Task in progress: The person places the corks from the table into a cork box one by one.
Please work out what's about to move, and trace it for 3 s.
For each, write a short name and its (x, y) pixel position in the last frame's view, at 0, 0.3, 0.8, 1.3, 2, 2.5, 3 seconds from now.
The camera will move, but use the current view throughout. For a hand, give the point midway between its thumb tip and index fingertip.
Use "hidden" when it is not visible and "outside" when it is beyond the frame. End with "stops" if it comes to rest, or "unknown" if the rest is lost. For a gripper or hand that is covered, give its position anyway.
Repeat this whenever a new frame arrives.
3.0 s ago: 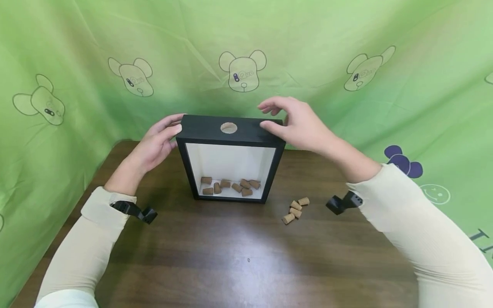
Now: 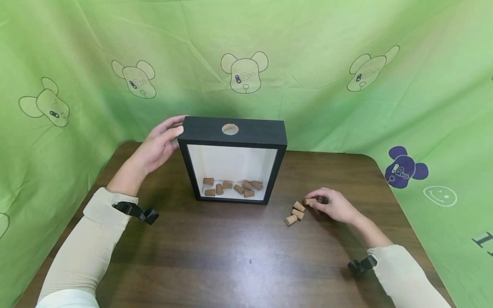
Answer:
brown cork: (310, 202) (316, 198) (322, 190) (321, 177) (320, 146) (314, 129) (289, 111)
right hand: (320, 202) (327, 198) (331, 191) (333, 178) (329, 147) (324, 132) (299, 110)

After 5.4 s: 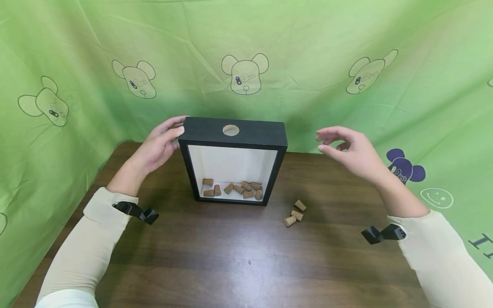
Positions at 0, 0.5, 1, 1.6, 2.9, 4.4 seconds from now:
brown cork: (300, 205) (300, 205) (300, 205) (300, 205) (303, 204) (322, 158)
right hand: (330, 141) (334, 166) (329, 190) (320, 203) (313, 201) (333, 158)

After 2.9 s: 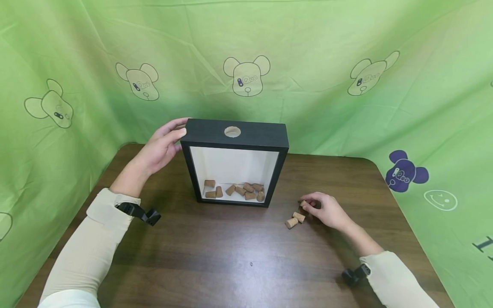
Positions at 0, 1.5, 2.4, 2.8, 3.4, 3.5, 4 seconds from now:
brown cork: (305, 205) (324, 159) (306, 127) (287, 122) (272, 117) (269, 118) (251, 119)
right hand: (315, 203) (335, 159) (317, 127) (298, 122) (283, 114) (280, 116) (262, 117)

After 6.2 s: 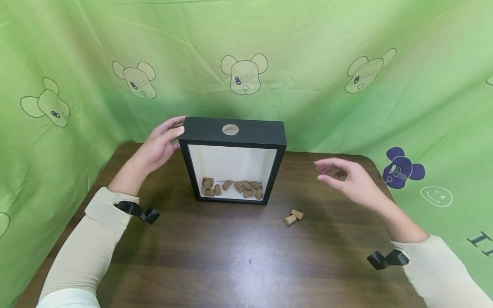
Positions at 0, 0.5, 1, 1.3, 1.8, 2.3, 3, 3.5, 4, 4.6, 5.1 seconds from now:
brown cork: (297, 214) (297, 214) (297, 214) (297, 214) (297, 214) (302, 213) (316, 199) (322, 182) (321, 158) (315, 137) (295, 120)
right hand: (330, 172) (329, 200) (322, 214) (317, 214) (309, 214) (315, 212) (329, 199) (334, 181) (334, 158) (323, 135) (305, 121)

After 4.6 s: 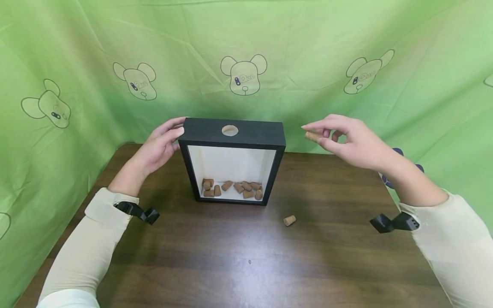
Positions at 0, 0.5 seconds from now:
brown cork: (313, 137) (294, 120)
right hand: (322, 135) (304, 122)

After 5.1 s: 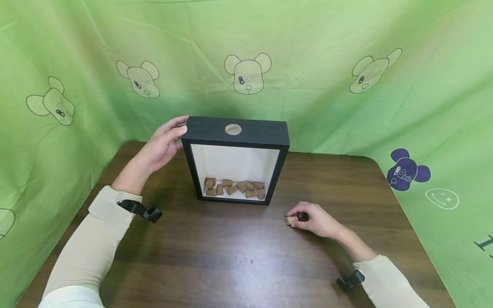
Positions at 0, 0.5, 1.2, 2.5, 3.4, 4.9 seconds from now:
brown cork: (291, 220) (299, 208) (312, 181) (312, 131) (275, 116) hidden
right hand: (302, 220) (311, 209) (324, 183) (322, 131) (287, 117) (266, 122)

